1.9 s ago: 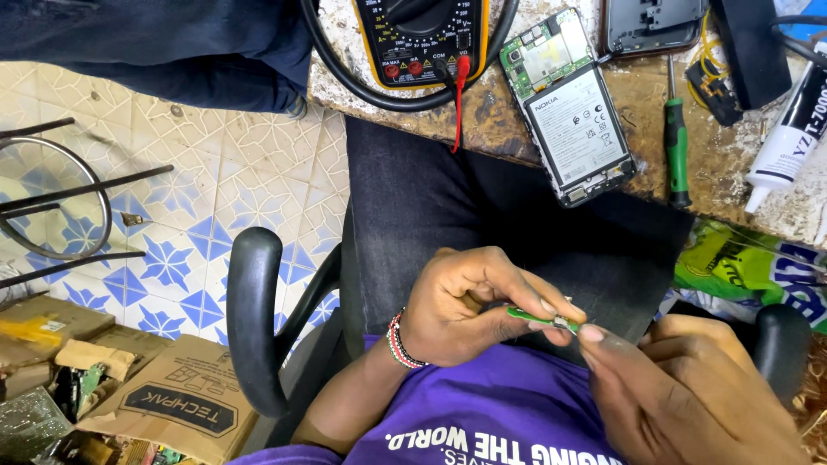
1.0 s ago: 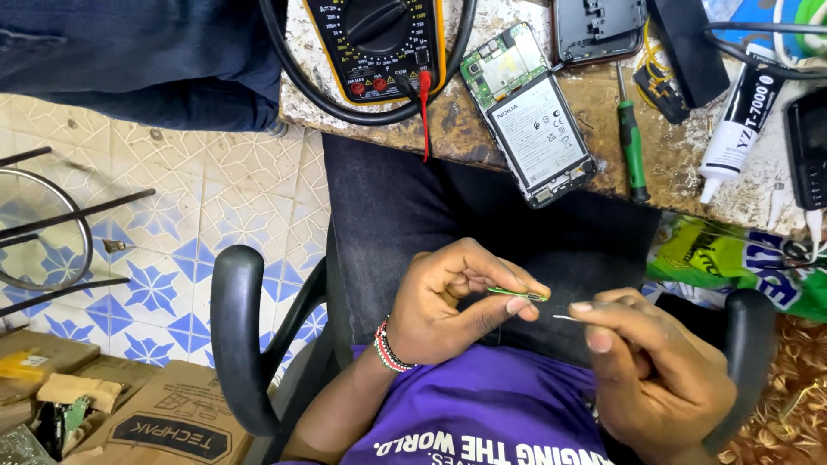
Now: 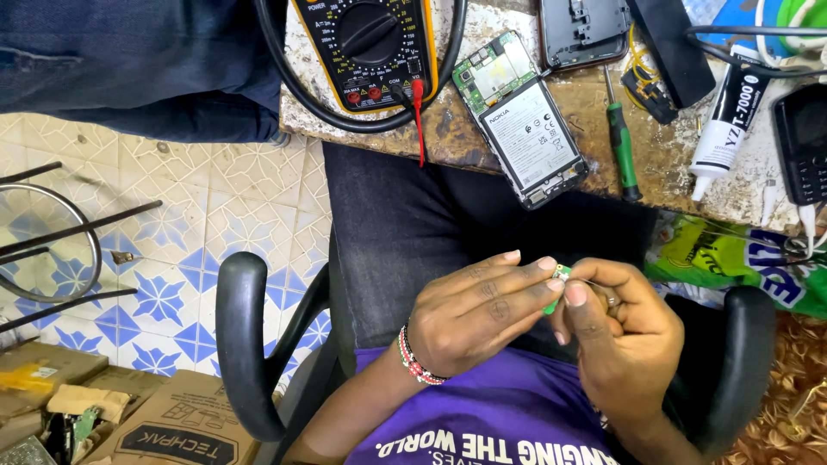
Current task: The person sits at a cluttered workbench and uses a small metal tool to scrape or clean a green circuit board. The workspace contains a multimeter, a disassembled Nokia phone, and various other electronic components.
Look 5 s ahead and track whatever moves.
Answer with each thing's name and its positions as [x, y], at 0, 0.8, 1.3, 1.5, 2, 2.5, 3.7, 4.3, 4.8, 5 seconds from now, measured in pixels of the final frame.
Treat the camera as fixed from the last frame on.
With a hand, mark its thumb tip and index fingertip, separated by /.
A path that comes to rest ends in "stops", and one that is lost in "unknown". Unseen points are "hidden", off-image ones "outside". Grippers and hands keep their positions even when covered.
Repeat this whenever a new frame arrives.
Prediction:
small green circuit board: [556, 288] [553, 306] [544, 303] [542, 303] [539, 315] [540, 310] [533, 313] [517, 306] [528, 290] [530, 285]
thin metal needle tool: [592, 289] [580, 311] [567, 323] [568, 330] [560, 342] [556, 338] [555, 338] [570, 331] [606, 238] [619, 204]
left hand: [548, 305]/[554, 288] [537, 311]/[535, 293] [518, 307]/[515, 296] [511, 307]/[511, 303] [509, 317]/[510, 309] [512, 313]/[511, 307] [504, 313]/[502, 304] [506, 309]/[498, 290] [526, 287]/[526, 270] [526, 282]/[527, 266]
right hand: [570, 288]/[567, 279] [554, 314]/[565, 293] [580, 322]/[581, 324] [592, 345]/[589, 328] [564, 362]/[552, 341] [559, 356]/[553, 357] [560, 358]/[567, 336] [546, 327]/[555, 313] [658, 144]/[660, 134] [675, 145]/[676, 121]

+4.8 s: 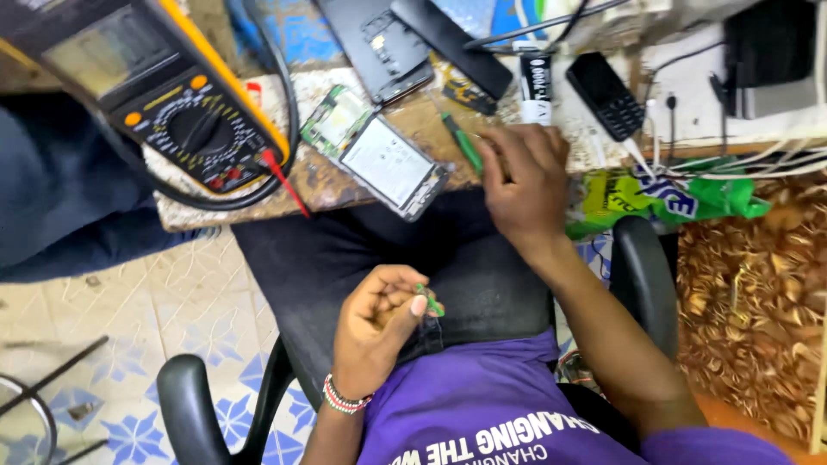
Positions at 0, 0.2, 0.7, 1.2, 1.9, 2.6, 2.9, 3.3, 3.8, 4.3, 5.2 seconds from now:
small green circuit board: [429, 301] [431, 295] [449, 283] [451, 278] [451, 284] [470, 295] [469, 310] [462, 323] [459, 325] [425, 309] [492, 150]
thin metal needle tool: [492, 229] [493, 196] [494, 121] [494, 121] [494, 121] [494, 121] [494, 121] [494, 121] [494, 121] [494, 121] hidden
left hand: [424, 299]/[423, 283] [424, 294]/[424, 280] [436, 286]/[425, 269] [439, 293]/[426, 267] [452, 297]/[436, 267] [464, 318]/[447, 292] [456, 330]/[443, 310] [447, 340]/[433, 319] [446, 347]/[432, 323] [432, 319]/[425, 304] [447, 298]/[449, 276]
right hand: [485, 143]/[483, 135] [496, 140]/[487, 122] [463, 276]/[458, 266] [470, 277]/[464, 271] [464, 284]/[458, 281] [489, 281]/[487, 294] [492, 304]/[486, 314] [505, 312]/[495, 276] [485, 318]/[483, 298] [446, 313]/[443, 301] [502, 164]/[503, 164]

